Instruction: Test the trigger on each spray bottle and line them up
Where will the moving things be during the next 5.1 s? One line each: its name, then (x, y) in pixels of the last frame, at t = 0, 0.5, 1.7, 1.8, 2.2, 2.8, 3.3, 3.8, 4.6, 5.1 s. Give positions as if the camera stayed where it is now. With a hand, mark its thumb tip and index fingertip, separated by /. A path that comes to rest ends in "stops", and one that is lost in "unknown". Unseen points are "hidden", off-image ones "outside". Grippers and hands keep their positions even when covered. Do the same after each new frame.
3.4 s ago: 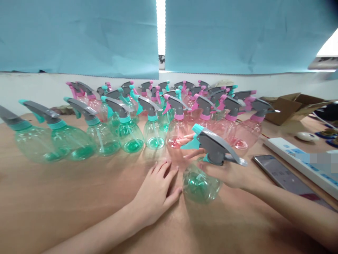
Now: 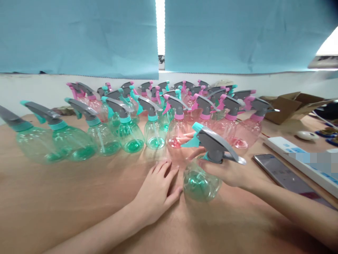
right hand: (195, 161)/(192, 163) (195, 158)/(188, 157) (198, 158)/(199, 165) (200, 159)/(198, 164) (206, 164)/(211, 168) (201, 159)/(197, 158) (199, 158)/(201, 162) (201, 157)/(204, 162) (207, 161)/(210, 161) (202, 158)/(181, 142)

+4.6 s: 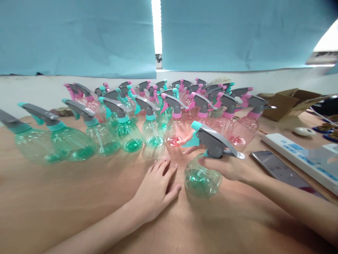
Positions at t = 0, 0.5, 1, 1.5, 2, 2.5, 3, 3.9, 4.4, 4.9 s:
green spray bottle: (205, 169) (203, 168) (203, 168) (140, 191) outside outside outside outside outside outside
green spray bottle: (32, 141) (32, 141) (32, 141) (32, 141) (32, 141) (32, 141) (32, 141) (8, 176) outside (74, 249)
left hand: (178, 185)/(178, 168) (178, 184)/(177, 167) (178, 185)/(178, 168) (158, 207)/(140, 163) (30, 244)/(6, 219) outside (7, 157)/outside (10, 156)/outside outside outside/(99, 202)
right hand: (203, 158)/(206, 159) (198, 156)/(178, 141) (197, 156)/(185, 152) (105, 181)/(122, 174) outside outside/(16, 150) (12, 164)/(33, 158) unknown

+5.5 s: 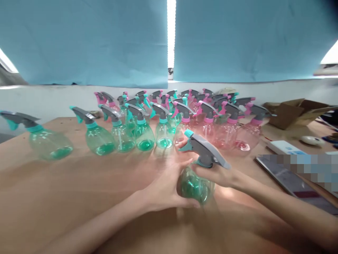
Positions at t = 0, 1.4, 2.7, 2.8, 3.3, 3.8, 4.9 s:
green spray bottle: (198, 176) (195, 163) (195, 162) (195, 162) (194, 165) stops
right hand: (194, 167)/(178, 145) (190, 154)/(178, 134) (193, 156)/(181, 145) (193, 157)/(186, 149) (190, 156)/(192, 158) (187, 157)/(175, 138) (188, 157)/(177, 138)

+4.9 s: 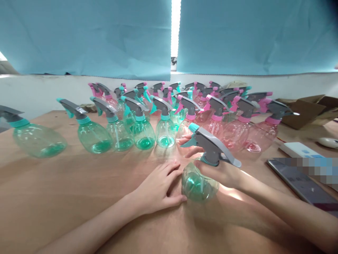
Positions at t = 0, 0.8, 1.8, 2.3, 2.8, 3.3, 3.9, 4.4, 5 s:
right hand: (194, 162)/(182, 140) (200, 164)/(191, 149) (192, 160)/(183, 141) (193, 160)/(181, 139) (200, 162)/(191, 154) (198, 160)/(184, 139) (194, 160)/(183, 136) (195, 160)/(182, 138) (200, 161)/(183, 144)

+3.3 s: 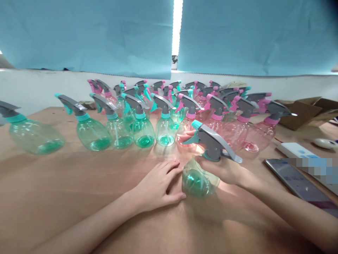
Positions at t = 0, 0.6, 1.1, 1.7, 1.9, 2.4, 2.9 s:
green spray bottle: (202, 169) (202, 168) (202, 168) (204, 168) (208, 168) stops
right hand: (198, 158)/(184, 137) (195, 158)/(184, 134) (195, 158)/(183, 136) (200, 159)/(184, 142) (204, 158)/(193, 158) (207, 155)/(207, 149) (200, 156)/(185, 130)

